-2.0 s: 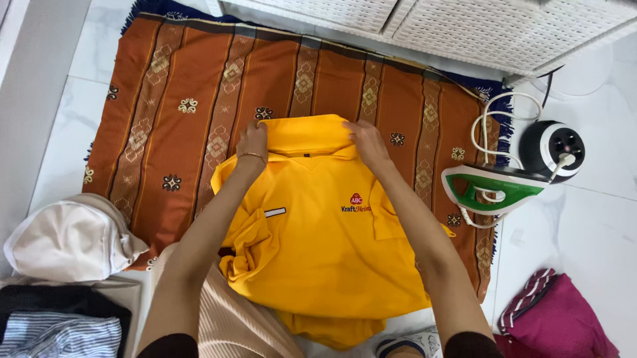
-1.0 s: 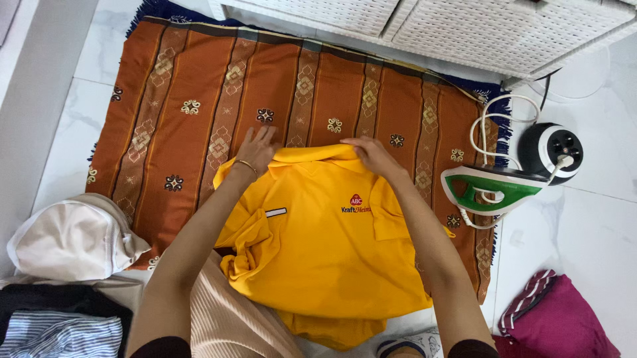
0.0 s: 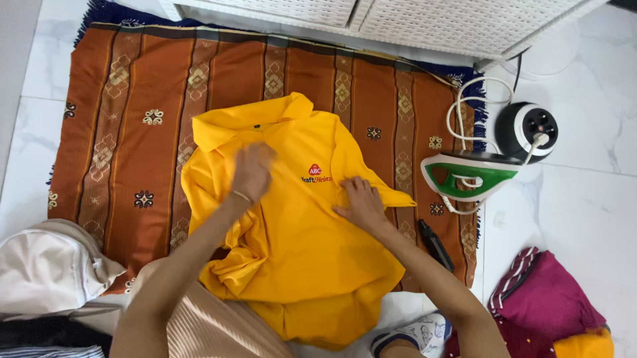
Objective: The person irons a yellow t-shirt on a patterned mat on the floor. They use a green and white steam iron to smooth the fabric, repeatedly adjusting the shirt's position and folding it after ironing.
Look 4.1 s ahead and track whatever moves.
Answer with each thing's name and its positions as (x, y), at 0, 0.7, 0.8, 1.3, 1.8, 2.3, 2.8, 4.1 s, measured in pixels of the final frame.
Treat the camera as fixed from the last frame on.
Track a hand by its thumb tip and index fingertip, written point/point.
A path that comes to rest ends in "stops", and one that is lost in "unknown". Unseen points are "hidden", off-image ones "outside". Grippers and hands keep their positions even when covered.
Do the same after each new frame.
yellow polo t-shirt: (294, 219) (298, 217) (294, 219) (285, 225) (279, 222) (282, 227) (277, 233) (277, 233)
green and white steam iron: (467, 176) (467, 176) (467, 176) (467, 176) (467, 176) (467, 176) (467, 176) (354, 209)
left hand: (264, 170)/(265, 149) (236, 190)/(220, 183) (202, 187)/(193, 183) (315, 240)/(330, 230) (349, 265)/(357, 260) (346, 198)/(330, 164) (311, 183)/(309, 155) (303, 202)/(300, 177)
right hand: (337, 209)/(344, 185) (371, 208)/(383, 223) (363, 216)/(374, 220) (382, 192)/(393, 195) (385, 194)/(404, 184) (370, 188)/(379, 168) (438, 222)/(456, 215) (353, 203)/(367, 187)

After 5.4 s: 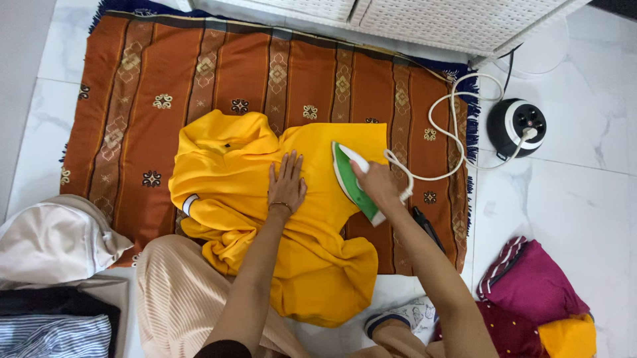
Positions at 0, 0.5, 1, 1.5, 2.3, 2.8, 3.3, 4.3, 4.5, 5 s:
yellow polo t-shirt: (277, 214) (277, 214) (277, 214) (277, 214) (279, 218) (280, 205) (217, 104) (280, 163) stops
green and white steam iron: (358, 181) (378, 152) (374, 150) (357, 172) (437, 158) (444, 154) stops
left hand: (302, 181)/(299, 157) (303, 182)/(301, 158) (304, 183)/(302, 159) (303, 182)/(300, 158) (292, 155)/(293, 144) (246, 119)/(246, 115) unknown
right hand: (351, 162)/(367, 175) (373, 134)/(389, 141) (379, 153)/(380, 143) (361, 167)/(365, 163) (436, 143)/(450, 131) (355, 119)/(355, 112) outside (367, 167)/(375, 147) (356, 194)/(356, 173) (439, 145)/(453, 135)

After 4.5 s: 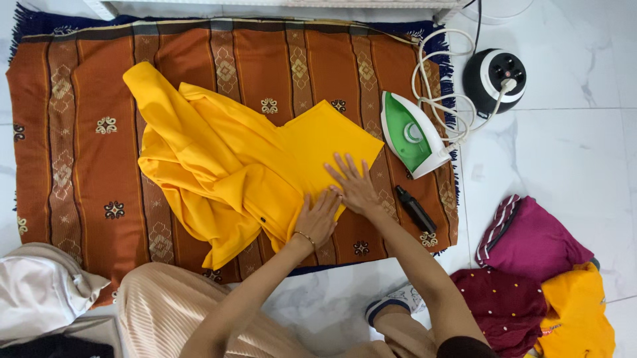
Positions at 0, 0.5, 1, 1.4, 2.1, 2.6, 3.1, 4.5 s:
green and white steam iron: (412, 134) (410, 129) (331, 180) (312, 157) (335, 189) (362, 154) (375, 157) (414, 135)
left hand: (335, 225)/(338, 200) (289, 195)/(289, 176) (281, 195)/(278, 172) (279, 195)/(277, 171) (277, 196)/(275, 172) (276, 196)/(275, 172) (276, 197)/(275, 173) (232, 176)/(229, 182)
right hand: (331, 186)/(328, 163) (410, 119)/(424, 105) (325, 163)/(344, 164) (301, 139)/(322, 142) (326, 174)/(346, 175) (361, 128)/(379, 133) (374, 129)/(393, 133) (322, 166)/(327, 144)

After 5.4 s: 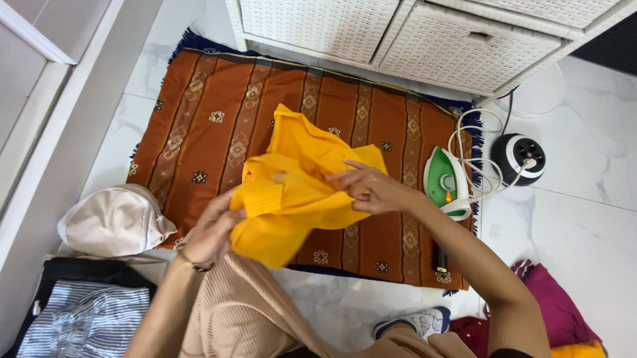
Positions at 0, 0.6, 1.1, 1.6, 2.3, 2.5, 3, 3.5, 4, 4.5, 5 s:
yellow polo t-shirt: (299, 189) (270, 117) (280, 106) (300, 151) (304, 148) (303, 147) (304, 149) (304, 148) (300, 153) stops
left hand: (244, 216)/(257, 190) outside (284, 200)/(282, 163) (337, 256)/(335, 246) (365, 235)/(371, 221) (364, 239)/(371, 222) (366, 238)/(376, 218) (369, 217)/(368, 191) (374, 189)/(364, 154) (371, 196)/(366, 158) (370, 199)/(362, 158)
right hand: (357, 204)/(372, 199) (364, 102)/(372, 82) (438, 63)/(436, 63) (413, 187)/(413, 187) (417, 197)/(418, 185) (419, 190)/(419, 178) (421, 198)/(418, 177) (371, 196)/(376, 177) (376, 168)/(379, 151) (376, 167)/(378, 151) (369, 170)/(373, 152)

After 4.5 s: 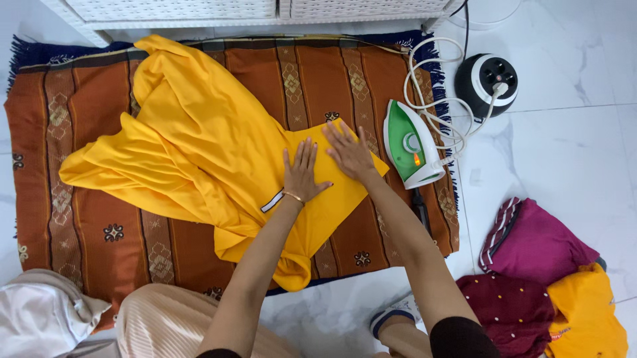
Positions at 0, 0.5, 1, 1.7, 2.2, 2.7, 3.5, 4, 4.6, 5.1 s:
green and white steam iron: (412, 145) (412, 145) (408, 144) (350, 166) (330, 171) (323, 175) (338, 209) (367, 180) (376, 177) (385, 169)
left hand: (331, 184)/(312, 143) (331, 187)/(308, 145) (318, 203)/(290, 170) (301, 204)/(289, 181) stops
right hand: (327, 152)/(324, 130) (320, 157)/(318, 134) (407, 128)/(418, 116) (350, 161)/(364, 156) (334, 166)/(342, 160) (325, 171)/(334, 164) (342, 206)/(352, 199) (377, 178)/(388, 173) (387, 172)/(397, 166) (396, 162)/(406, 158)

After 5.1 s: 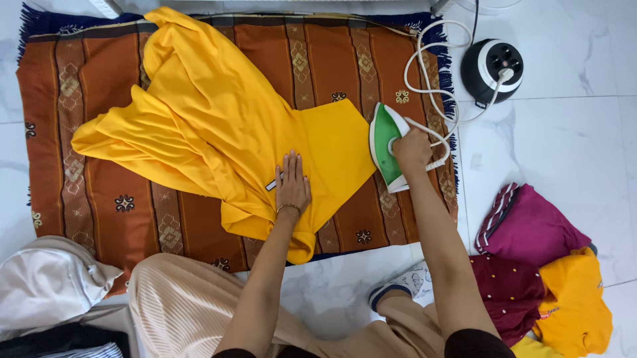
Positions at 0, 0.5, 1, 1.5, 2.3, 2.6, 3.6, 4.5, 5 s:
yellow polo t-shirt: (234, 137) (234, 137) (234, 137) (237, 146) (239, 211) (327, 295) (286, 198) stops
green and white steam iron: (391, 147) (399, 130) (413, 111) stops
left hand: (305, 178)/(297, 156) (305, 178)/(298, 156) (305, 180)/(297, 158) (317, 190)/(299, 165) (286, 271)/(274, 272) (304, 346)/(309, 341) (289, 145)/(291, 130) (322, 175)/(306, 124) (326, 175)/(342, 162)
right hand: (402, 142)/(412, 138) (410, 124)/(418, 111) (343, 142)/(353, 117) (341, 167)/(341, 139) (416, 166)/(404, 161) (496, 209)/(481, 202) (357, 133)/(367, 129) (346, 118)/(360, 108) (392, 131)/(405, 107)

